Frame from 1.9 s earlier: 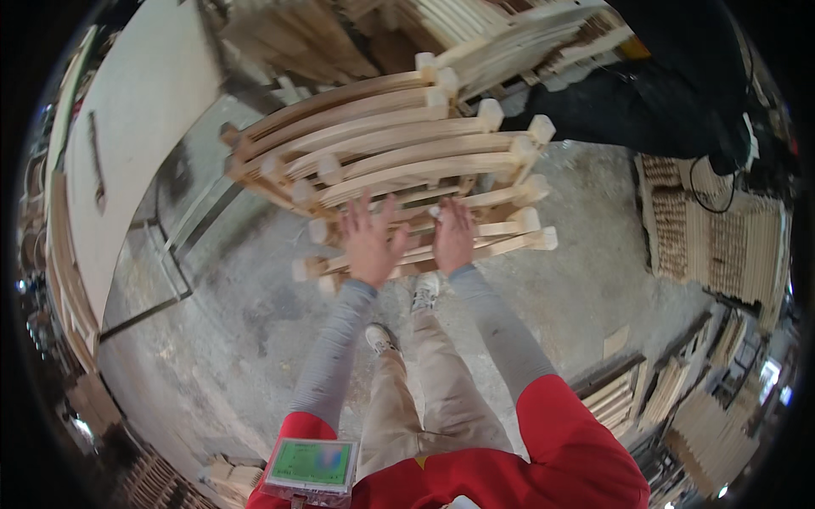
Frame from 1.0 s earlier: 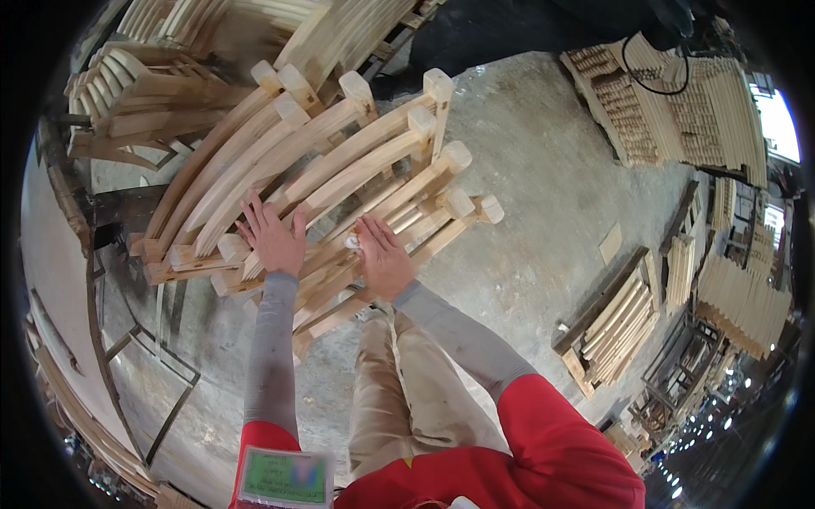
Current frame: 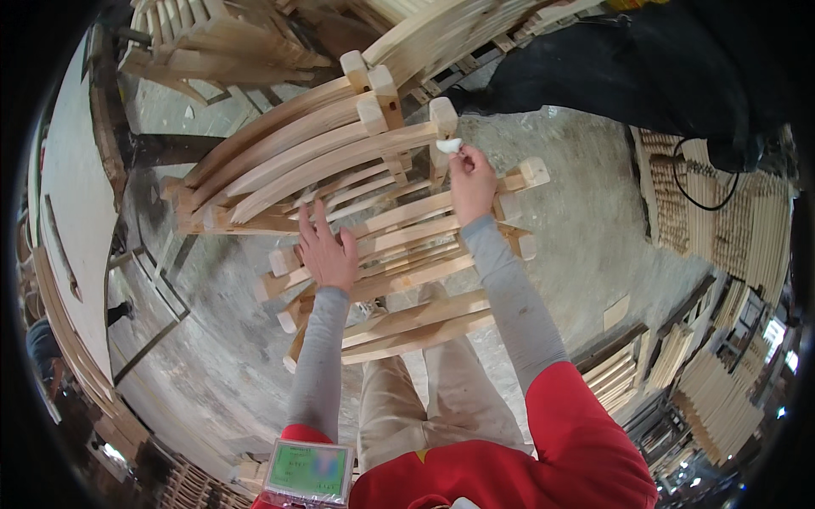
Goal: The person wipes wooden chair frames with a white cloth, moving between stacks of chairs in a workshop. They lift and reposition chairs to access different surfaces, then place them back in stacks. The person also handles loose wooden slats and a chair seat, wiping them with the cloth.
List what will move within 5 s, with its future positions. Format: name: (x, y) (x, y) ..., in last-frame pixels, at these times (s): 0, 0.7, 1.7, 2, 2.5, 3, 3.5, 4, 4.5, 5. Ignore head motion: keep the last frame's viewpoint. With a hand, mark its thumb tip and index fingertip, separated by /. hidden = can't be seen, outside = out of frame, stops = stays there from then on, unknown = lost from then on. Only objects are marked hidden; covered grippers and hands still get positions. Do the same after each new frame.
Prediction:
small white cloth: (448, 145) (455, 145) (398, 136) (398, 140) (403, 142) (416, 133) (411, 147) (389, 145) (307, 197) (328, 225)
wooden chair frame: (287, 146) (287, 146) (287, 146) (279, 170) (281, 171) (290, 175) (290, 174) (273, 175) (278, 205) (286, 204)
wooden chair frame: (334, 162) (329, 178) (334, 220) (339, 224) (340, 223) (344, 225) (347, 224) (321, 225) (320, 217) (313, 214)
wooden chair frame: (407, 213) (370, 184) (374, 220) (373, 217) (372, 212) (367, 217) (365, 210) (352, 227) (363, 225) (348, 203)
wooden chair frame: (401, 237) (363, 211) (363, 248) (361, 244) (358, 239) (359, 240) (359, 233) (347, 253) (361, 257) (350, 242)
left hand: (342, 230)/(321, 204) (338, 201)/(312, 179) (327, 200)/(315, 182) (323, 209)/(302, 160) (324, 208)/(300, 159) (327, 217)/(302, 171) (324, 219)/(298, 170) (329, 203)/(298, 160) (337, 207)/(320, 186) (340, 210)/(320, 192)
right hand: (448, 157)/(453, 154) (467, 146)/(470, 142) (402, 137)/(403, 133) (401, 140)/(403, 136) (406, 142)/(408, 141) (425, 130)/(422, 124) (418, 151)/(415, 126) (397, 148)/(398, 131) (314, 208)/(308, 177) (333, 241)/(335, 198)

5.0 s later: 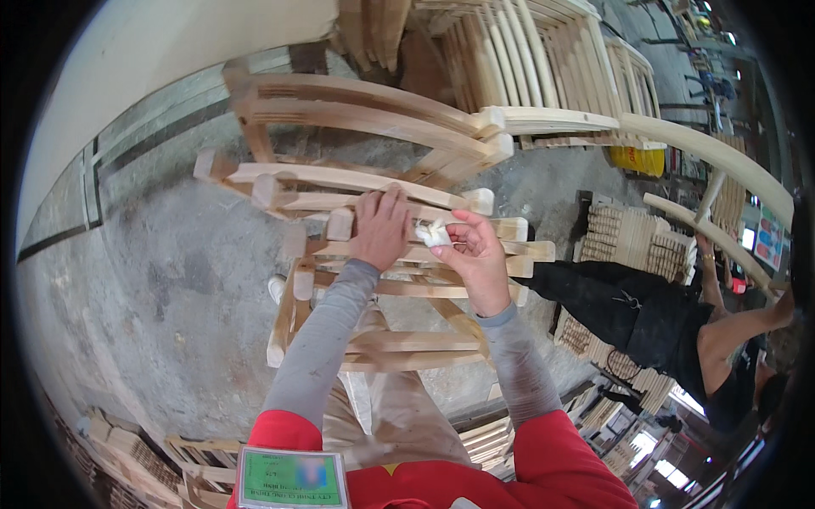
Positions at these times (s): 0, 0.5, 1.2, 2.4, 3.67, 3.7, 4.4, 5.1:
small white cloth: (434, 234) (500, 215) (500, 127) (510, 116) (485, 199) (480, 208) (234, 373) (352, 447)
wooden chair frame: (346, 178) (350, 183) (351, 198) (341, 175) (364, 146) (361, 148) (396, 126) (396, 126)
wooden chair frame: (363, 204) (376, 212) (374, 227) (365, 203) (389, 168) (387, 170) (416, 161) (416, 161)
wooden chair frame: (427, 219) (436, 239) (436, 254) (432, 234) (434, 201) (433, 206) (444, 209) (444, 209)
wooden chair frame: (407, 252) (405, 257) (406, 272) (410, 255) (421, 227) stops
left hand: (409, 218)/(404, 193) (399, 216)/(396, 188) (397, 227)/(398, 197) (406, 190)/(400, 152) (409, 197)/(400, 151) (406, 210)/(399, 163) (178, 401)/(167, 381) (239, 424)/(224, 401)
right hand: (436, 250)/(451, 216) (501, 226)/(506, 212) (506, 141)/(498, 137) (513, 123)/(513, 119) (487, 209)/(493, 202) (479, 216)/(488, 207) (227, 383)/(244, 357) (353, 454)/(357, 444)

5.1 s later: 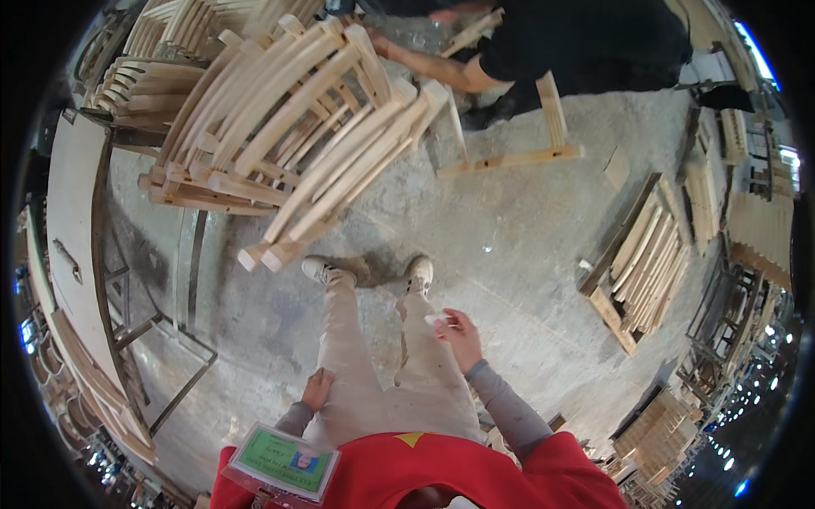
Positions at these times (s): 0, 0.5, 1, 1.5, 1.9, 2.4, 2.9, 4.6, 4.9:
small white cloth: (436, 319) (466, 335) (412, 352) (411, 351) (394, 361) (384, 377) (445, 427) hidden (303, 373)
left hand: (333, 374)/(321, 366) (388, 398)/(357, 371) (391, 389)/(361, 364) (391, 385)/(376, 366) (370, 409)/(364, 401) (333, 399)/(331, 385) (324, 405)/(314, 391) (263, 416)/(261, 405) (183, 360)/(179, 352)
right hand: (438, 325)/(443, 313) (475, 327)/(476, 323) (429, 343)/(425, 340) (421, 347)/(421, 342) (393, 360)/(398, 354) (376, 394)/(384, 386) (442, 433)/(449, 427) (397, 412)/(399, 411) (294, 390)/(301, 385)

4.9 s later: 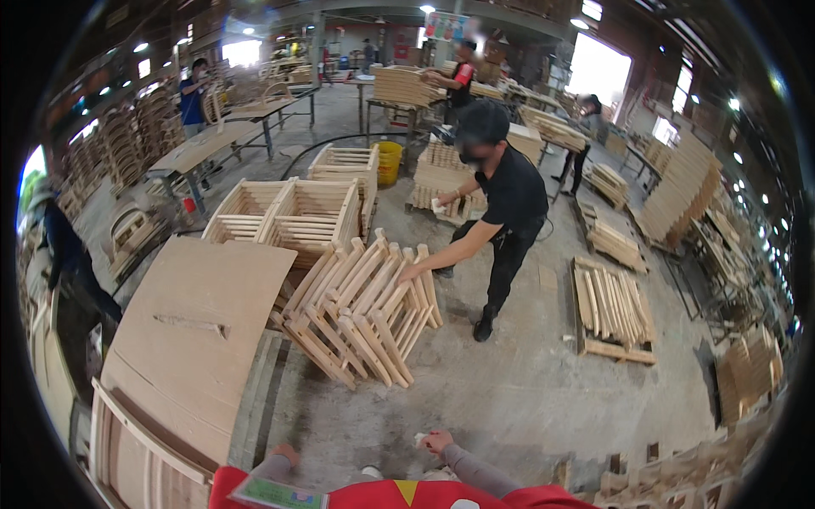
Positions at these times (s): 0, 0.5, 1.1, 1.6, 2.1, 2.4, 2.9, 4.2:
small white cloth: (420, 439) (453, 430) (334, 393) (278, 416) stops
left hand: (298, 455)/(290, 454) (345, 477)/(339, 478) (366, 491)/(362, 494) outside (363, 484)/(368, 488) (330, 449)/(356, 433) (168, 394)/(217, 376) (177, 333)/(178, 293)
right hand: (421, 440)/(424, 439) (448, 424)/(454, 429) (369, 383)/(362, 389) (521, 421)/(521, 420) (487, 422)/(491, 413) (363, 454)/(347, 425) (358, 400)/(353, 413) (184, 357)/(187, 318)

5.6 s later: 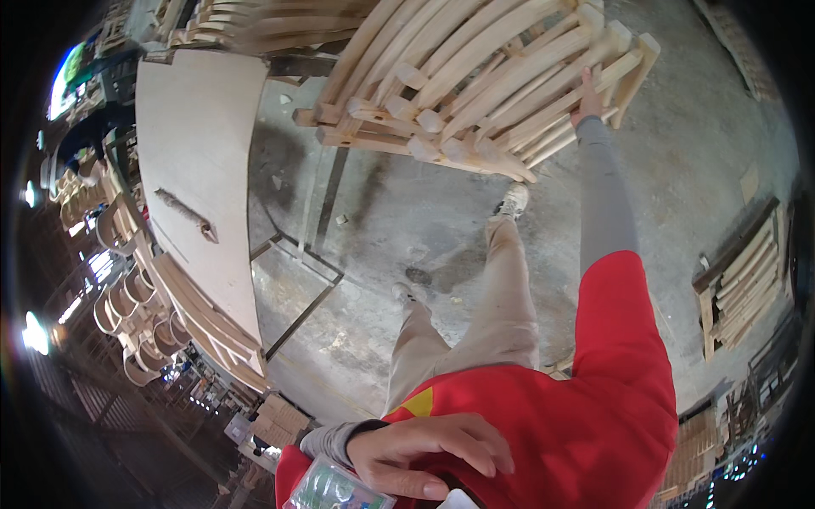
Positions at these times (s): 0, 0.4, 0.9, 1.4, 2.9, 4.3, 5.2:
wooden chair frame: (567, 108) (617, 204) outside outside (173, 237) (212, 183) (208, 209)
left hand: (437, 494)/(478, 488) (337, 476)/(360, 459) (357, 418)/(321, 374) (201, 455)/(173, 430) (189, 307)/(206, 307) (205, 270)/(216, 274) (198, 243)/(213, 253)
right hand: (590, 71)/(589, 87) (637, 192)/(635, 201) unknown

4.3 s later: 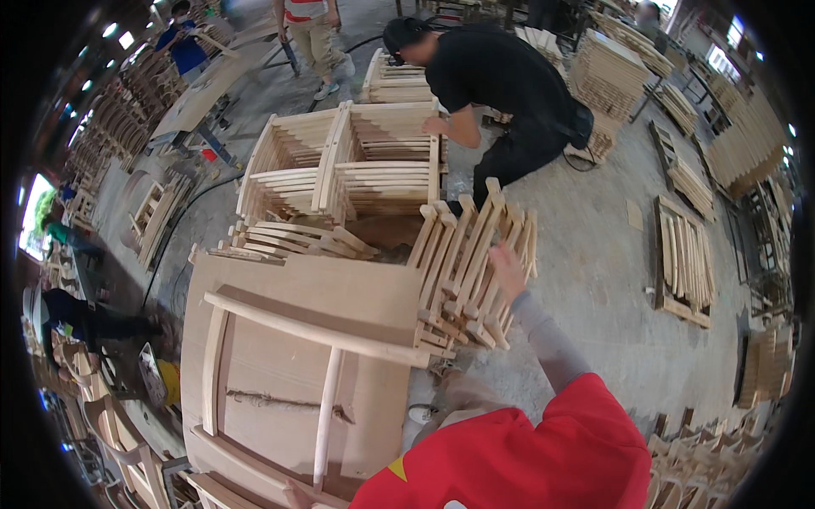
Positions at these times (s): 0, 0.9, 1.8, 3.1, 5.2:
wooden chair frame: (280, 388) (287, 397) (260, 372) (231, 402) outside
narrow worn slat-shaped tool: (288, 403) (288, 403) (288, 403) (288, 403) (356, 340)
left hand: (287, 469)/(293, 478) (294, 434)/(305, 448) (309, 484)/(324, 486) outside unknown
right hand: (498, 250)/(502, 242) (463, 80)/(468, 56) (368, 342)/(361, 330) (324, 384)/(312, 368) (399, 353)/(415, 355)

